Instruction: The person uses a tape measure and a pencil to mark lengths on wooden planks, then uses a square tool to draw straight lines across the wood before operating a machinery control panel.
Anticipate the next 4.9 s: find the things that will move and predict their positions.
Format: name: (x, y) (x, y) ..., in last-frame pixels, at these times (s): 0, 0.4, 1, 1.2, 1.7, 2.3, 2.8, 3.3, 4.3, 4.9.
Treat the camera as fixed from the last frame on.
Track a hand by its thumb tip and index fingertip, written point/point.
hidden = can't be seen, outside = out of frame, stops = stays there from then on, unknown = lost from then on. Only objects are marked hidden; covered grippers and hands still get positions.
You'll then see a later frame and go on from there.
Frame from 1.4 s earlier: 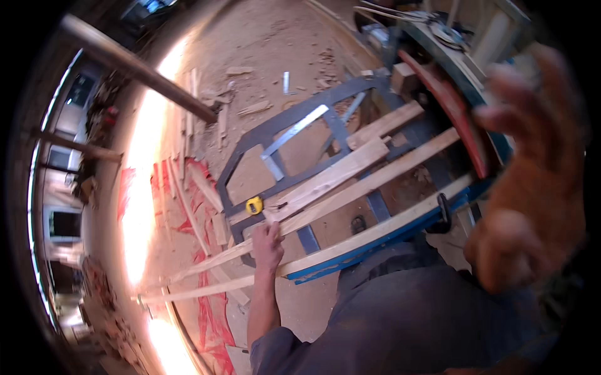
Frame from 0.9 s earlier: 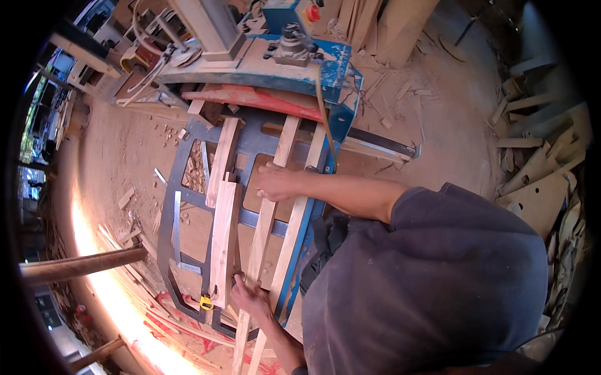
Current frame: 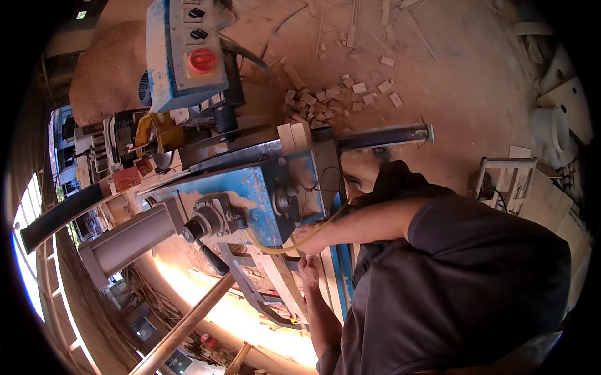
long wooden plank: (317, 272) (288, 121) (290, 128) (290, 124) (287, 128) (286, 130) (279, 128) (279, 130) (314, 295) (310, 307)
left hand: (308, 247)/(313, 250) (306, 234)/(311, 231) (297, 239)/(289, 229) (299, 228)/(291, 220) (302, 232)/(297, 226) (308, 226)/(307, 223) (317, 236)/(298, 232) (330, 243)/(303, 232) (331, 217)/(298, 218) (338, 241)/(314, 239)
right hand: (306, 250)/(307, 242) (316, 243)/(313, 234) (323, 240)/(320, 232) (326, 239)/(323, 231) (336, 236)/(332, 228) (319, 232)/(315, 224) (302, 228)/(297, 219) (294, 225)/(289, 218) (362, 189)/(356, 186) (332, 98)/(321, 91)

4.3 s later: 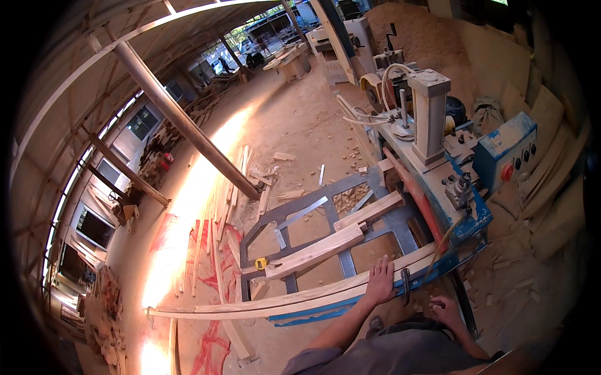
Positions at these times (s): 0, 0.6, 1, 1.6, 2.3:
long wooden plank: (324, 292) (313, 290) (375, 277) (387, 273) (387, 273)
left hand: (394, 290)/(390, 262) (374, 302)/(375, 281) (367, 307)/(365, 287) (376, 311)/(368, 298) (501, 212)/(498, 220)
right hand: (433, 306)/(431, 301) (495, 259)/(495, 251) (515, 192)/(517, 186) (502, 178)/(502, 173) (516, 170)/(516, 165)

